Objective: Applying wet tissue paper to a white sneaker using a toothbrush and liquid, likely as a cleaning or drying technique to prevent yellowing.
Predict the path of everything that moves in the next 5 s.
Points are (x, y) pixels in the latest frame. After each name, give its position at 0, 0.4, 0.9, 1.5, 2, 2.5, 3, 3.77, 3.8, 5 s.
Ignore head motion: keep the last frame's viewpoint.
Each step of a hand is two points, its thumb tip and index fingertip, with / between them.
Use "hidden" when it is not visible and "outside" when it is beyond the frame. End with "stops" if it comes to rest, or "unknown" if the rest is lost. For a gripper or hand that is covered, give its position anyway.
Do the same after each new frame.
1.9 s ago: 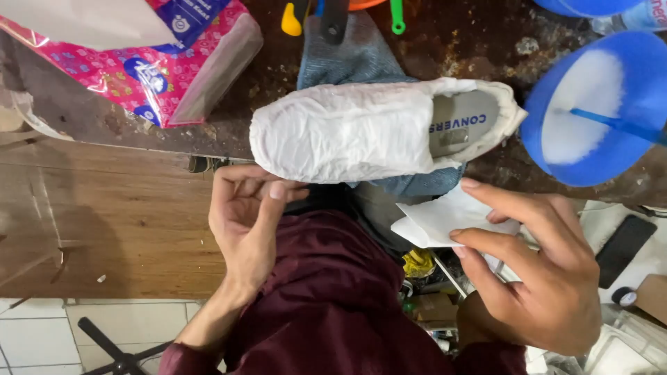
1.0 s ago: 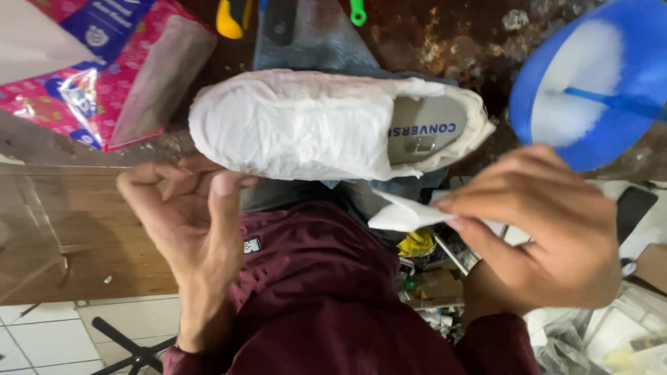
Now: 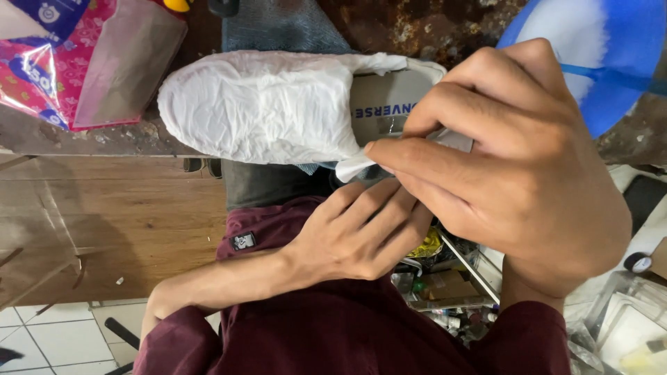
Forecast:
folded white tissue sheet: (363, 165) (412, 146) (411, 145) (403, 140) (414, 152) (415, 133) (407, 124) (410, 128) (410, 128) (400, 141)
left hand: (419, 214)/(421, 205) (404, 191)/(422, 175) (404, 191)/(407, 179) (350, 160)/(337, 154) (354, 171)/(346, 166) (358, 151)/(360, 163) (363, 181)/(395, 140) (376, 139)/(383, 140) (375, 138)/(382, 141) (369, 138)/(350, 161)
right hand: (378, 133)/(382, 152) (492, 172)/(539, 106) (441, 166)/(499, 136) (421, 144)/(450, 134) (420, 156)/(458, 145) (428, 153)/(435, 147) (446, 148)/(416, 125) (430, 148)/(415, 121) (430, 147)/(416, 120) (451, 135)/(440, 140)

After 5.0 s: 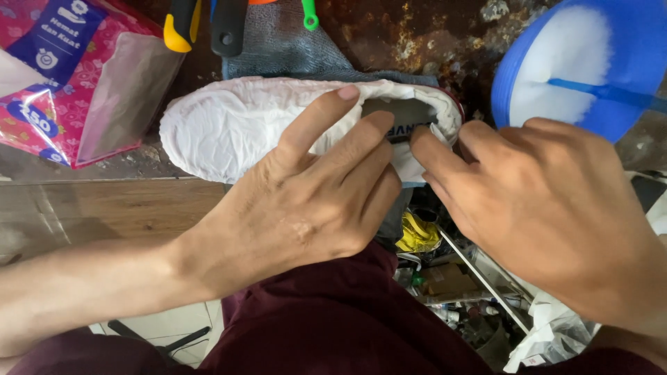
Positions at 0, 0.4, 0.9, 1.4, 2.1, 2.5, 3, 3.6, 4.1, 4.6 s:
folded white tissue sheet: (406, 158) (411, 147) (409, 150) (396, 146) (417, 136) (402, 127) (401, 154) (400, 130) (397, 157) (400, 151)
left hand: (376, 160)/(357, 181) (374, 150)/(354, 184) (384, 161)/(387, 163) (384, 167)/(390, 166) (386, 153)/(392, 151) (384, 158)/(388, 140) (352, 178)/(363, 152) (369, 168)/(374, 145) (375, 154)/(366, 156) (367, 151)/(376, 140)
right hand: (457, 149)/(446, 154) (451, 169)/(423, 166) (425, 141)/(419, 129) (410, 112)/(445, 158) (459, 164)/(432, 159) (436, 147)/(424, 139) (464, 179)/(432, 150) (407, 195)/(404, 128) (431, 180)/(417, 158) (435, 143)/(413, 137)

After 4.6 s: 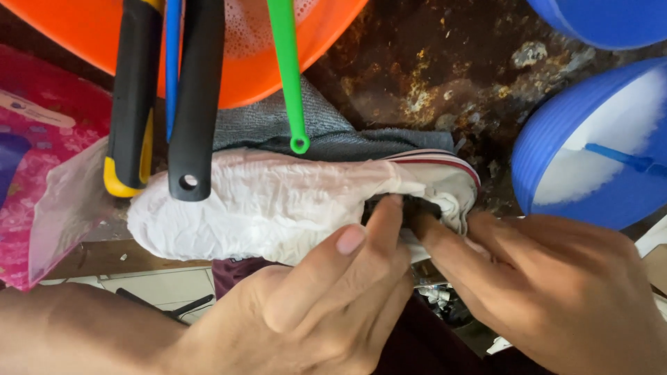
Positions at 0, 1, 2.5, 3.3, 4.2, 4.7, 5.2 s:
folded white tissue sheet: (414, 248) (425, 254) (429, 239) stops
translucent blue toothbrush: (638, 162) (638, 162) (631, 234) (585, 272) (411, 206) (380, 191) (378, 209)
left hand: (377, 271)/(387, 237) (393, 271)/(376, 281) (468, 297)/(420, 300) (495, 339)/(470, 323) (523, 340)/(473, 341) (565, 349)/(511, 310) (562, 338)/(505, 301)
right hand: (453, 231)/(429, 222) (459, 239)/(464, 227) outside (634, 362)/(633, 320) (385, 283)/(387, 272) (357, 276)/(366, 283) (360, 282)/(362, 268)

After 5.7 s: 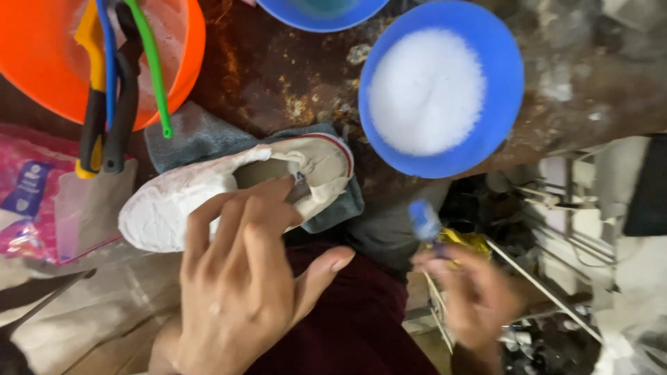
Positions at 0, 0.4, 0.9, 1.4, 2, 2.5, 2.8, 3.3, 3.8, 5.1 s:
translucent blue toothbrush: (436, 245) (517, 120) (566, 156) (492, 207) (421, 225) (412, 247) (423, 238) (408, 195) (384, 204) (449, 176)
left hand: (351, 251)/(293, 222) (305, 273)/(278, 257) (243, 244)/(258, 237) (257, 264)/(238, 257) (255, 260)/(224, 276) (279, 249)/(259, 255) (268, 271)/(247, 248) (312, 242)/(287, 199) (307, 240)/(286, 204) outside
right hand: (433, 266)/(432, 253) (536, 130)/(558, 136) (587, 152)/(579, 146) (510, 226)/(528, 213) (466, 275)/(454, 244) (449, 265)/(459, 243) (444, 251)/(452, 231) (457, 196)/(422, 166) (423, 209)/(398, 188) (494, 191)/(474, 170)

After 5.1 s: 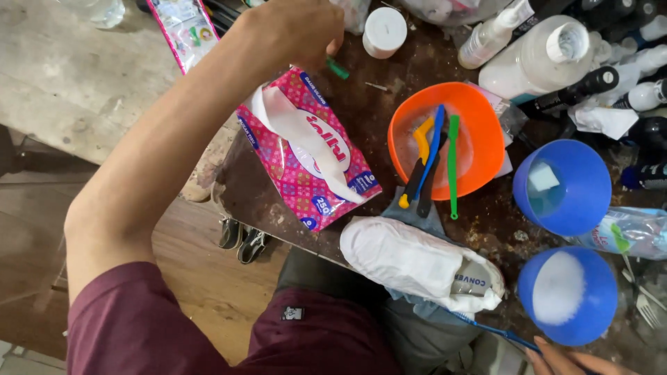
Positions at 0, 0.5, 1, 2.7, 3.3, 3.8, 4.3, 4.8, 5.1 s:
white Converse sneaker covered in tissue: (420, 265) (420, 265) (420, 265) (420, 265) (420, 265) (420, 271) (428, 261) (433, 248) (434, 243)
translucent blue toothbrush: (505, 334) (515, 341) (529, 351) hidden (518, 321) (521, 318) (530, 303) (518, 309) (509, 325)
teal green toothbrush: (336, 68) (260, 260) hidden hidden hidden hidden hidden hidden hidden
left hand: (310, 61)/(328, 54) (270, 268)/(302, 246) (211, 190)/(190, 161) (445, 334)/(441, 328) (402, 289)/(372, 227) (381, 282)/(363, 218) (381, 276)/(365, 204) (388, 286)/(372, 193) (386, 284)/(371, 190)

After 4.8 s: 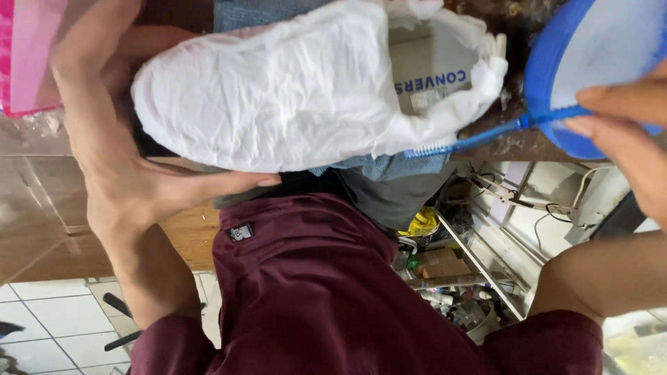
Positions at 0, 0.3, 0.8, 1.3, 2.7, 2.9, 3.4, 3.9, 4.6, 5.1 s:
white Converse sneaker covered in tissue: (318, 92) (316, 74) (317, 67) (322, 65) (329, 59) (319, 104) (327, 96) (335, 86) (319, 61) (326, 66)
translucent blue toothbrush: (526, 121) (512, 145) (504, 163) (514, 156) (523, 141) (606, 186) outside outside (452, 164) (450, 166)
left hand: (285, 179)/(119, 3) (279, 178)/outside (279, 178)/outside (278, 174)/outside (273, 181)/outside (265, 170)/(204, 64) unknown
right hand: (581, 121)/(582, 94) (600, 185)/(569, 142) (583, 204)/(552, 131) (567, 205)/(567, 139) (576, 157)/(579, 115) (579, 221)/(654, 186) outside outside (462, 177)/(474, 169) (459, 180)/(470, 171)

